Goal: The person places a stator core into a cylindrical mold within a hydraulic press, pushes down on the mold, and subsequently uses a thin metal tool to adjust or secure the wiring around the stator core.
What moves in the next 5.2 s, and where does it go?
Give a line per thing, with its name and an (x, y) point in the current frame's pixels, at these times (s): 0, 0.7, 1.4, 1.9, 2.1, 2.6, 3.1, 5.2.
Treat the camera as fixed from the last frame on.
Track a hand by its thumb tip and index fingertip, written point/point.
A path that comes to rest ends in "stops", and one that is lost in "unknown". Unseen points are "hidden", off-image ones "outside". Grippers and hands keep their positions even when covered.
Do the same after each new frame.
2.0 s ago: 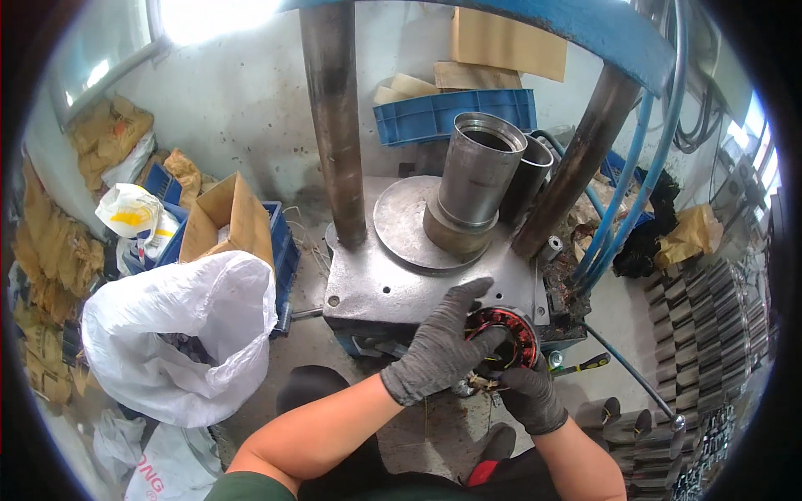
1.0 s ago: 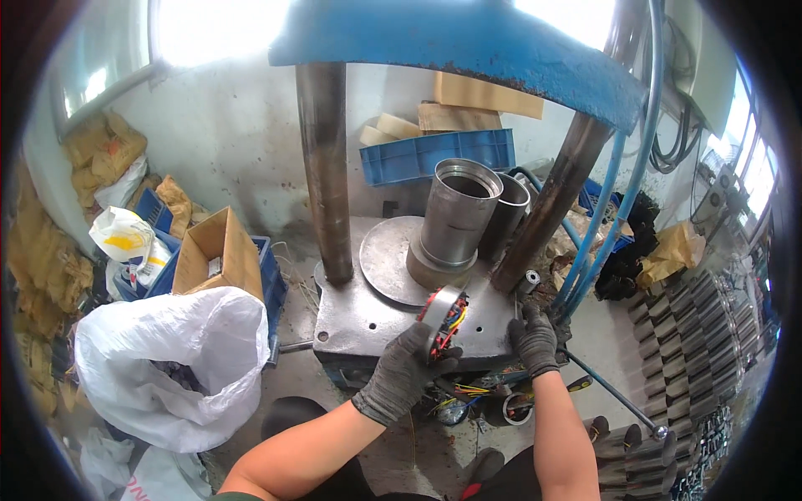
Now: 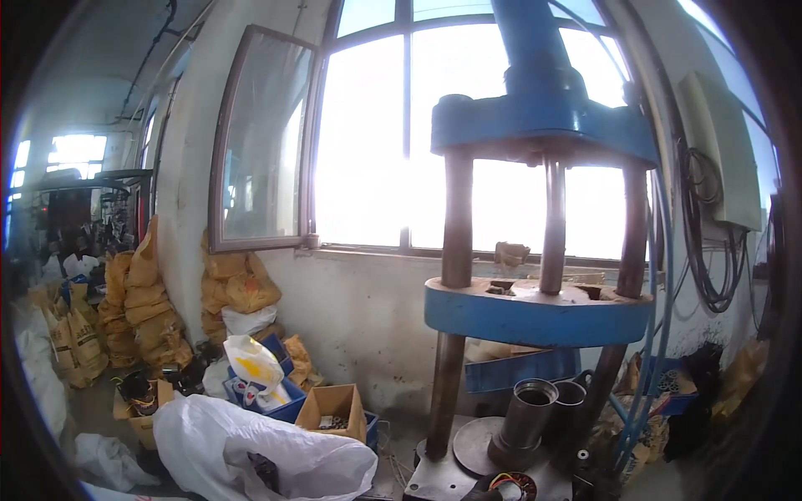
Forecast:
ring-shaped stator core with colored wires: (511, 488) outside outside outside (516, 500) (517, 500) outside outside
left hand: outside/(527, 489) outside/(519, 482) outside/(511, 480) outside/(516, 478) outside/(513, 476) outside/(510, 472) outside/(512, 482) outside/(519, 493)
right hand: (579, 487)/(583, 476) outside outside outside outside outside outside outside

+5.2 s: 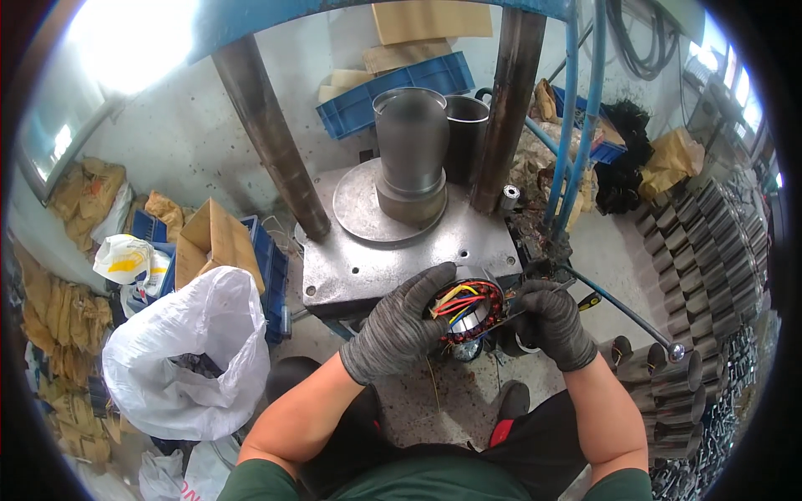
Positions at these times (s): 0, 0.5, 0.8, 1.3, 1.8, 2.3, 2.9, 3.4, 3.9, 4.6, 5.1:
ring-shaped stator core with colored wires: (465, 307) (464, 305) (450, 288) (462, 298) (463, 304) (471, 315) (474, 318) (475, 318) (475, 318) (476, 319) (478, 324)
thin metal tool: (526, 311) (528, 296) (529, 288) (531, 312) (531, 312) (545, 320) (538, 321) (543, 308) (547, 317) (545, 337) (542, 350)
left hand: (447, 324)/(446, 269) (444, 327)/(440, 264) (435, 309)/(425, 244) (448, 327)/(445, 265) (451, 332)/(460, 288) (460, 346)/(476, 315) (454, 349)/(481, 332) (455, 351)/(477, 329) (452, 341)/(474, 316) stops
right hand: (525, 300)/(516, 308) (501, 315)/(496, 324) (537, 283)/(526, 284) (499, 308)/(501, 282) (496, 310)/(496, 285) (542, 326)/(531, 314) (536, 327)/(525, 322) (554, 307)/(533, 309) (539, 319)/(528, 315) (529, 335)/(526, 324) (528, 348)/(526, 335)

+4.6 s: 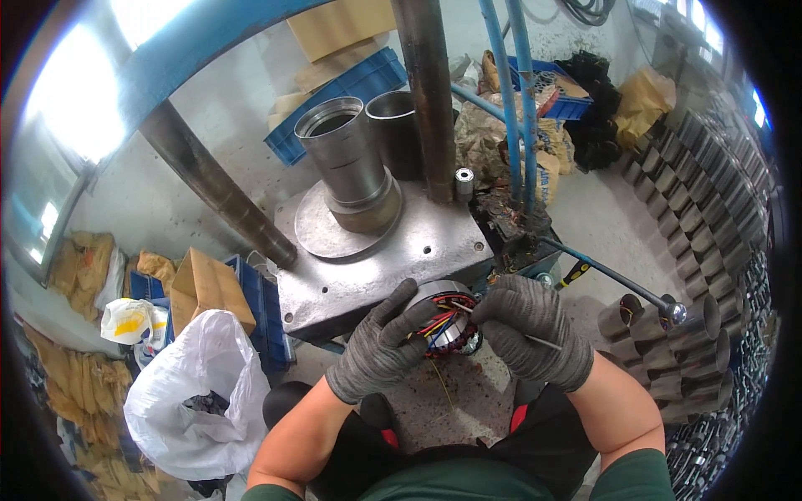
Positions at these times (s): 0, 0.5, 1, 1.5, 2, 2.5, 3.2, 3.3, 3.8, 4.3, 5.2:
ring-shaped stator core with colored wires: (444, 318) (447, 322) (443, 317) (446, 319) (420, 295) (392, 286) (394, 296) (394, 297) (401, 297) stops
thin metal tool: (508, 328) (506, 343) (504, 326) (519, 329) (528, 293) (501, 312) (487, 314) (487, 315) (490, 326) (489, 315) (488, 328)
left hand: (426, 346)/(439, 315) (427, 347)/(440, 316) (425, 338)/(427, 301) (425, 346)/(433, 328) (404, 313)/(412, 276) (340, 284)/(391, 269) (340, 300)/(404, 275) (341, 303)/(405, 275) (350, 297)/(412, 277) (339, 296)/(407, 275) (354, 309)/(416, 282)
right hand: (487, 330)/(482, 318) (489, 344)/(485, 330) (489, 334)/(483, 319) (497, 339)/(490, 325) (530, 298)/(518, 293) (499, 314)/(491, 311) (479, 316)/(473, 315) (475, 318)/(469, 316) (466, 322)/(464, 315) (480, 318)/(474, 313) (459, 319)/(452, 312)

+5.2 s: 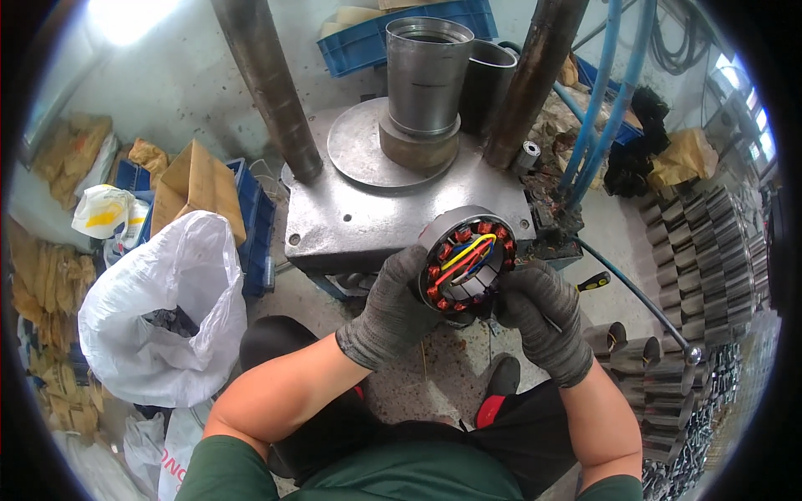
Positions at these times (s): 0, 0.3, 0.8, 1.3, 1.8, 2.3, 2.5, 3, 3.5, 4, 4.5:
ring-shaped stator core with colored wires: (466, 259) (447, 246) (451, 245) (436, 245) (421, 140) (421, 31) (425, 32) (425, 37) (431, 29) (410, 35) (431, 27)
thin metal tool: (539, 313) (547, 296) (559, 297) (551, 235) hidden hidden hidden hidden hidden hidden hidden
left hand: (414, 250)/(475, 239) (392, 225)/(459, 218) (391, 232)/(453, 220) (374, 234)/(439, 237) (439, 206)/(421, 166) (439, 41)/(424, 16) (438, 33)/(421, 9) (432, 55)/(414, 25) (454, 43)/(437, 29) (414, 52)/(410, 37) (278, 251)/(271, 231)
right hand: (512, 294)/(505, 285) (541, 307)/(537, 295) (560, 306)/(551, 298) (546, 243)/(544, 233) (498, 215)/(502, 196) (480, 226)/(501, 196) (484, 225)/(503, 198) (495, 230)/(503, 202) (506, 282)/(499, 267) (499, 311)/(485, 281) (504, 305)/(494, 280)

